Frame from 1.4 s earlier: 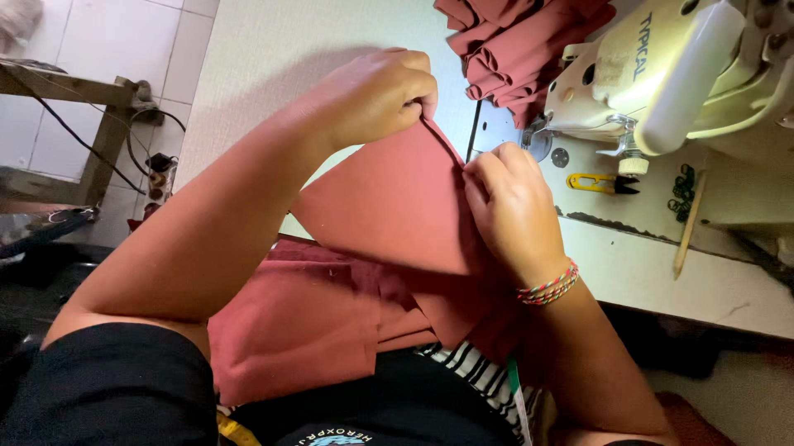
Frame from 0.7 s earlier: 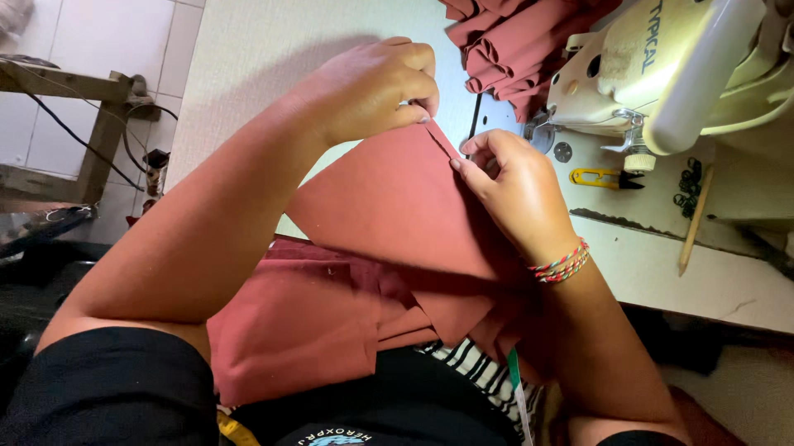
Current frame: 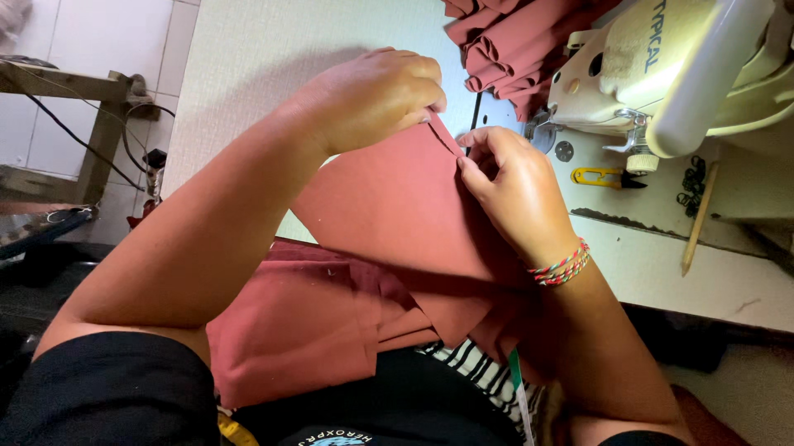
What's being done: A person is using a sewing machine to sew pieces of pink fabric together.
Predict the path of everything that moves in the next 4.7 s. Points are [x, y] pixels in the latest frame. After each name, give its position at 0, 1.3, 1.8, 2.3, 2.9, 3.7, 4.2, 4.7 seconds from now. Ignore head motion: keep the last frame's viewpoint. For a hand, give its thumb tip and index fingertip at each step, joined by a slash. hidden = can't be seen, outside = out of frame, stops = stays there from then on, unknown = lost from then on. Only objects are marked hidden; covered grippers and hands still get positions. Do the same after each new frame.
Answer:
pink fabric piece: [399, 213] [440, 259] [462, 246] [464, 245] [464, 244] [464, 241] [462, 235] [543, 282]
left hand: [421, 108]/[434, 116] [475, 220]/[495, 181] [500, 205]/[523, 179] [503, 196]/[521, 171] [507, 192]/[522, 173] [509, 187]/[525, 164] [448, 323]/[392, 328] [495, 367]/[520, 368]
right hand: [466, 162]/[462, 148] [503, 211]/[504, 194] [546, 178]/[534, 155] [549, 176]/[538, 147] [552, 176]/[540, 149] [554, 175]/[545, 150] [527, 257]/[539, 261] [607, 374]/[592, 346]

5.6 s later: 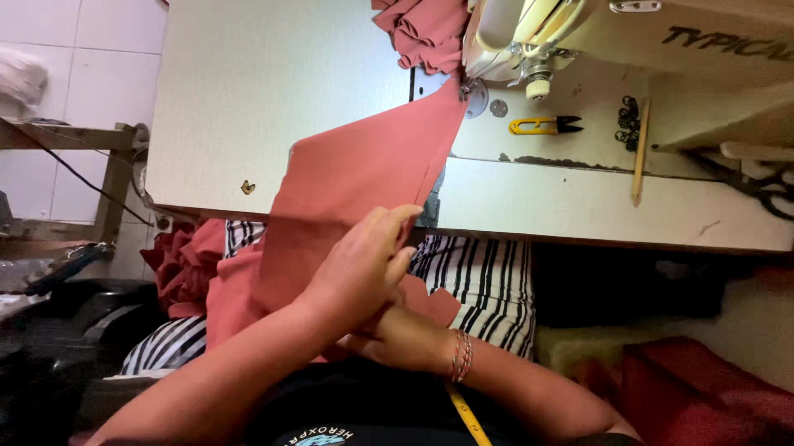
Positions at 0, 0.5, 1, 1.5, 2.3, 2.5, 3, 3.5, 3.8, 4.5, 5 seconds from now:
pink fabric piece: [347, 204] [364, 201] [373, 198] [375, 196] [383, 196] [378, 189] [382, 187] [379, 187] [382, 176] [380, 176] [384, 163]
left hand: [408, 255]/[417, 214] [421, 261]/[436, 231] [424, 266]/[435, 226] [422, 269]/[432, 229] [411, 261]/[437, 226] [429, 231]/[430, 231] [434, 235]/[441, 224] [433, 236]/[441, 220] [438, 221]/[450, 205] [447, 164]/[451, 157] [456, 166]/[454, 161]
right hand: [341, 340]/[341, 343] [450, 159]/[436, 151] [455, 193]/[458, 190] [446, 206]/[445, 200] [455, 173]/[463, 158] [460, 160]/[475, 153] [471, 178]/[462, 165] [473, 183]/[458, 158] [475, 183]/[460, 159] [465, 193]/[464, 185] [388, 270]/[414, 290]

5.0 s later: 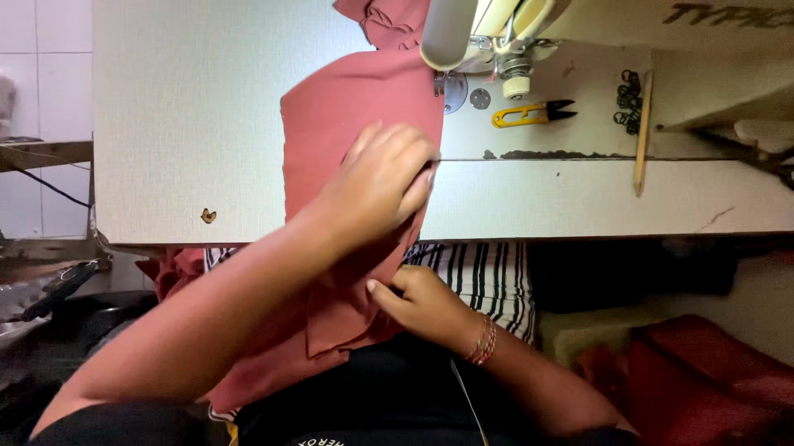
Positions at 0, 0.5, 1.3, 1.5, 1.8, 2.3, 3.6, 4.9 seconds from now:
pink fabric piece: [354, 173] [359, 180] [357, 176] [358, 175] [361, 174] [363, 173] [359, 166] [378, 186]
left hand: [431, 172]/[429, 166] [410, 272]/[419, 233] [417, 279]/[423, 225] [415, 281]/[419, 230] [420, 283]/[427, 237] [406, 274]/[424, 228] [423, 243]/[424, 226] [408, 164]/[415, 128]
right hand: [369, 286]/[399, 305] [434, 241]/[439, 244] [440, 181]/[431, 174] [435, 202]/[435, 195] [436, 213]/[441, 208] [423, 196]/[434, 183] [449, 183]/[432, 163] [412, 300]/[408, 316]

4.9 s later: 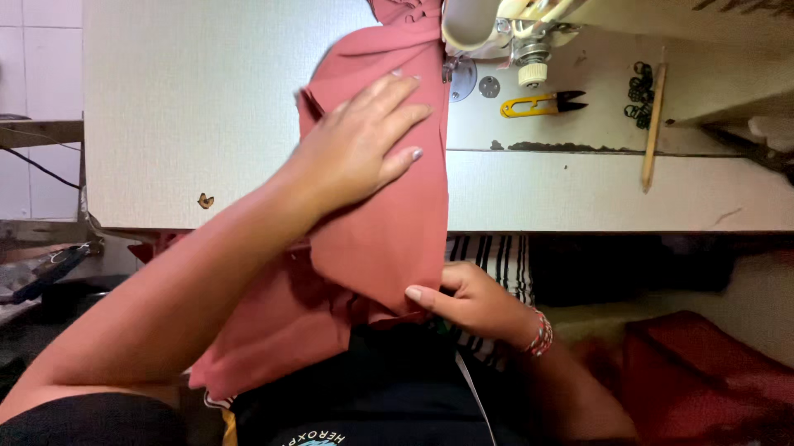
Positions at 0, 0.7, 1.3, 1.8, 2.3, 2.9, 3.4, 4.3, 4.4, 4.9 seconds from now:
pink fabric piece: [382, 173] [366, 152] [365, 150] [373, 151] [373, 149] [374, 144] [380, 141] [396, 144] [409, 147] [412, 147]
left hand: [414, 152]/[422, 114] [407, 265]/[421, 226] [407, 276]/[417, 224] [417, 277]/[429, 232] [404, 270]/[426, 216] [426, 235]/[424, 223] [425, 221]/[436, 202] [430, 144]/[439, 121] stops
right hand: [414, 290]/[410, 307] [443, 219]/[434, 222] [431, 192]/[431, 184] [441, 203]/[445, 193] [433, 161]/[444, 148] [446, 161]/[440, 148] [460, 160]/[448, 139] [506, 176]/[482, 154] [621, 186]/[608, 158] outside

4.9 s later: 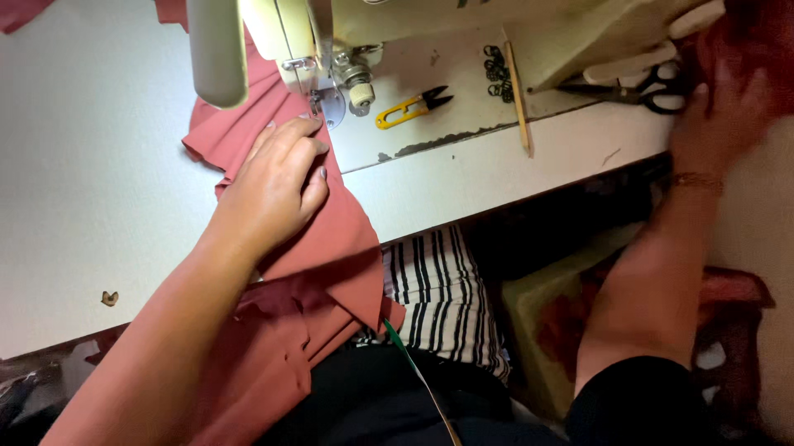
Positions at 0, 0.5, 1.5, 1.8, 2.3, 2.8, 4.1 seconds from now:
pink fabric piece: [298, 180] [284, 179] [260, 178] [249, 181] [257, 183] [263, 180] [263, 169]
left hand: [315, 171]/[319, 153] [286, 194]/[280, 165] [329, 291]/[330, 251] [331, 297]/[329, 247] [336, 300]/[333, 252] [340, 300]/[338, 241] [341, 256]/[342, 236]

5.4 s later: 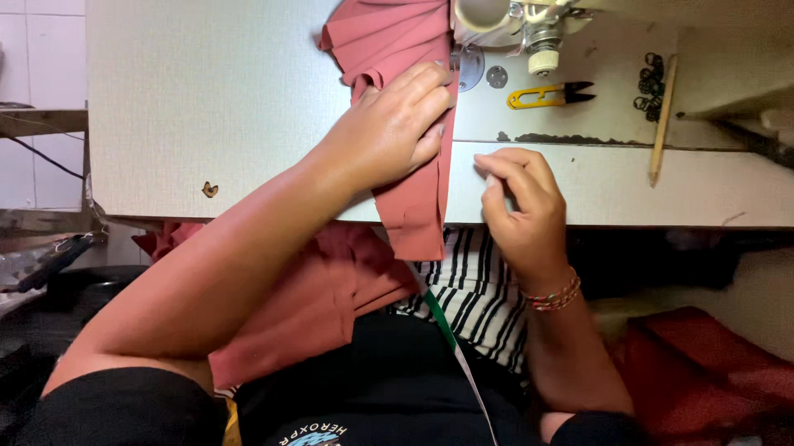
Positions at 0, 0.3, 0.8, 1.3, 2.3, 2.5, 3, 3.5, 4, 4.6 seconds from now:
pink fabric piece: [407, 111] [418, 102] [426, 110] [406, 109] [401, 104] [400, 106] [400, 105] [399, 117] [401, 115] [394, 117]
left hand: [436, 128]/[446, 102] [396, 123]/[406, 96] [376, 250]/[397, 227] [378, 262]/[396, 247] [429, 289]/[428, 272] [426, 224]/[429, 201] [397, 193]/[399, 172] [419, 266]/[433, 249] [385, 203]/[386, 195] [403, 242]/[418, 213]
right hand: [500, 177]/[482, 159] [720, 176]/[713, 161] outside outside [423, 263]/[420, 274] [416, 259]/[425, 260] [389, 243]/[406, 259] [423, 254]/[418, 245] [416, 252]/[408, 259] [406, 268]/[407, 280]

